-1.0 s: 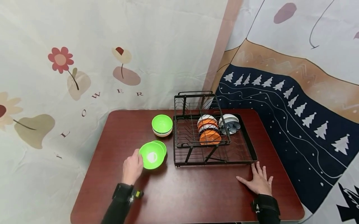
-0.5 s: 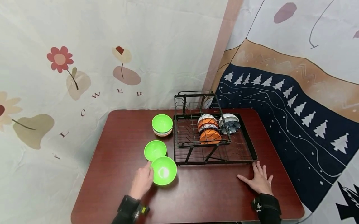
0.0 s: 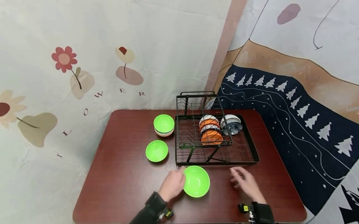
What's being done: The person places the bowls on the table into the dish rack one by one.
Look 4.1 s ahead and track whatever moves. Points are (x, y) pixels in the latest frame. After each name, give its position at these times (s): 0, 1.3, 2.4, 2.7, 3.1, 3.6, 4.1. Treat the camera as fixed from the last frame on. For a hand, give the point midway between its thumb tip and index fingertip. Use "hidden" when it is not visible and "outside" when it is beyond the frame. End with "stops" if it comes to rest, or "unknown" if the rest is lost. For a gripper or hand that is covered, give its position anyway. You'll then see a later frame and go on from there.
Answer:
green plastic bowl: (196, 182) (264, 175) (233, 128) (228, 128) (231, 132) (230, 132) (234, 133)
left hand: (186, 174) (142, 169) unknown
right hand: (233, 170) (266, 172) (240, 127) (237, 125) (238, 127) (237, 128) (245, 129)

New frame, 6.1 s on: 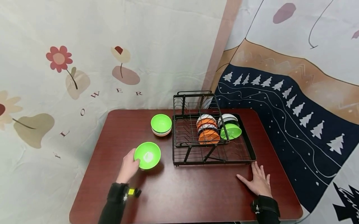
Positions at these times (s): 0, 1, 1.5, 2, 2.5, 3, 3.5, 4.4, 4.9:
green plastic bowl: (148, 156) (178, 178) (187, 179) (203, 172) (260, 162) (238, 137) (229, 132) (229, 136) (232, 137)
left hand: (139, 156) (170, 173) (180, 173) (174, 166) (148, 164) (149, 165) unknown

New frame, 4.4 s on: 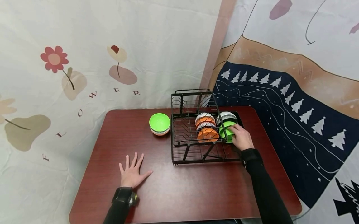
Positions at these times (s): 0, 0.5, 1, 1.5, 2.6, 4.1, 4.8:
green plastic bowl: (160, 122) (160, 122) (160, 122) (160, 122) (160, 122) (155, 148) (163, 169)
left hand: (147, 164) (147, 164) (147, 164) (147, 164) (144, 133) (143, 145) (152, 166)
right hand: (233, 132) (242, 132) (260, 153) (249, 166) unknown

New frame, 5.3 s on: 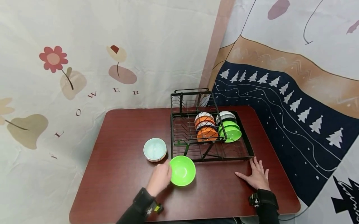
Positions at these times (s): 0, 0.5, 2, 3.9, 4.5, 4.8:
green plastic bowl: (182, 170) (189, 172) (255, 165) hidden (209, 141) (209, 141)
left hand: (171, 168) (179, 169) (142, 161) (143, 164) unknown
right hand: (247, 167) (253, 158) (260, 162) unknown

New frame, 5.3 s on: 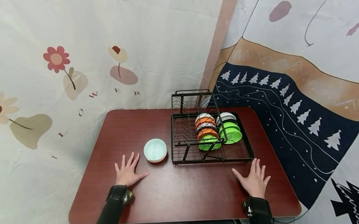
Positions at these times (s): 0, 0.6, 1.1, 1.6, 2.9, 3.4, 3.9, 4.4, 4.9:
pale blue bowl: (155, 150) (155, 150) (155, 150) (156, 149) (156, 160) (166, 166) (188, 176) (188, 176) (220, 170)

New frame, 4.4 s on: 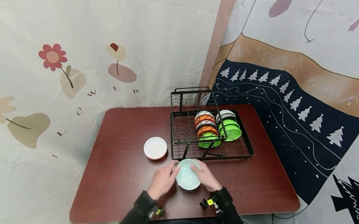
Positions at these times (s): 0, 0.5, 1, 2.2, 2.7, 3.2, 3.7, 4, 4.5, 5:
pale blue bowl: (188, 174) (220, 168) (234, 166) (229, 140) (229, 140) (231, 140) stops
left hand: (179, 167) (148, 167) stops
right hand: (191, 164) (223, 159) (239, 157) (232, 135) (231, 135) (237, 135) (251, 155) (244, 165) (243, 165) unknown

